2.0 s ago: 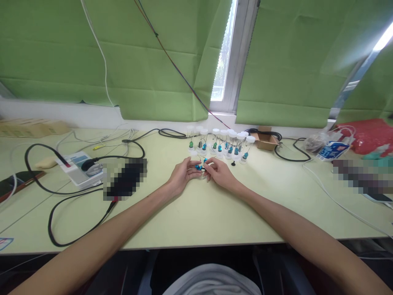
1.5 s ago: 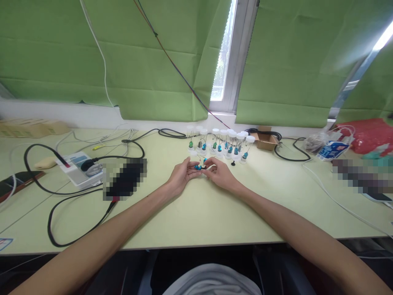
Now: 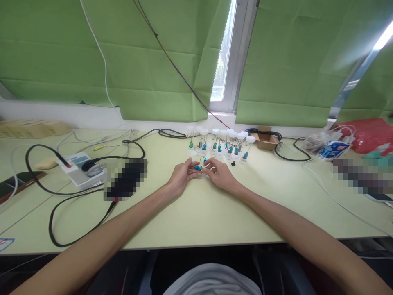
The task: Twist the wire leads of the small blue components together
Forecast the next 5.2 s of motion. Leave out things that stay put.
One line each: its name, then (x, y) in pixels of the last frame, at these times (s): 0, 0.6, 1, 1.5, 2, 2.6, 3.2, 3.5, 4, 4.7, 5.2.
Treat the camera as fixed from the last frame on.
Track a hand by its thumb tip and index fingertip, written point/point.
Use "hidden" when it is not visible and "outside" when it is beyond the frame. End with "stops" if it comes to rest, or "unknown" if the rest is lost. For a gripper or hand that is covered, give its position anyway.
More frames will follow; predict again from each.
left hand: (192, 159)/(199, 163) (193, 159)/(200, 164) (192, 158)/(199, 163) (193, 158)/(200, 163) (193, 158)/(200, 163) (192, 158)/(199, 164) (194, 158)/(200, 163) (193, 157)/(198, 162) (194, 157)/(198, 162) (198, 157)/(202, 162) (200, 162)/(202, 169)

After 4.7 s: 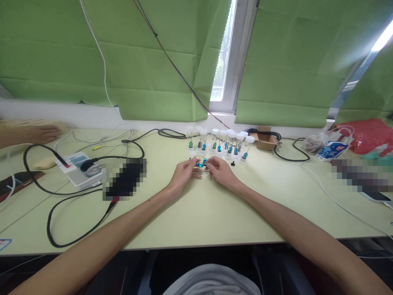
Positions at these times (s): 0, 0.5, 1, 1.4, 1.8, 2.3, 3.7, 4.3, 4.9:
left hand: (198, 157)/(202, 162) (200, 162)/(202, 169) stops
right hand: (207, 164)/(206, 166) (206, 164)/(205, 166) (204, 169)/(204, 166) (204, 167)/(204, 167) (203, 170)/(204, 165) (204, 168)/(204, 171) (203, 170)/(205, 171) (202, 171)/(204, 166) (203, 168)/(205, 173)

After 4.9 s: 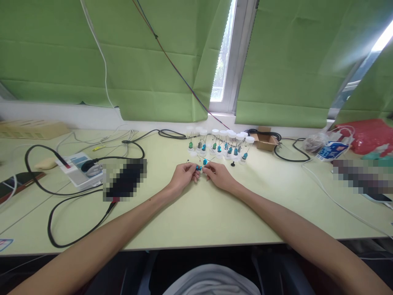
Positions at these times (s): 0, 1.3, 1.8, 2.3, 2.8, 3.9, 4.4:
right hand: (203, 168)/(205, 173) (204, 172)/(204, 166) stops

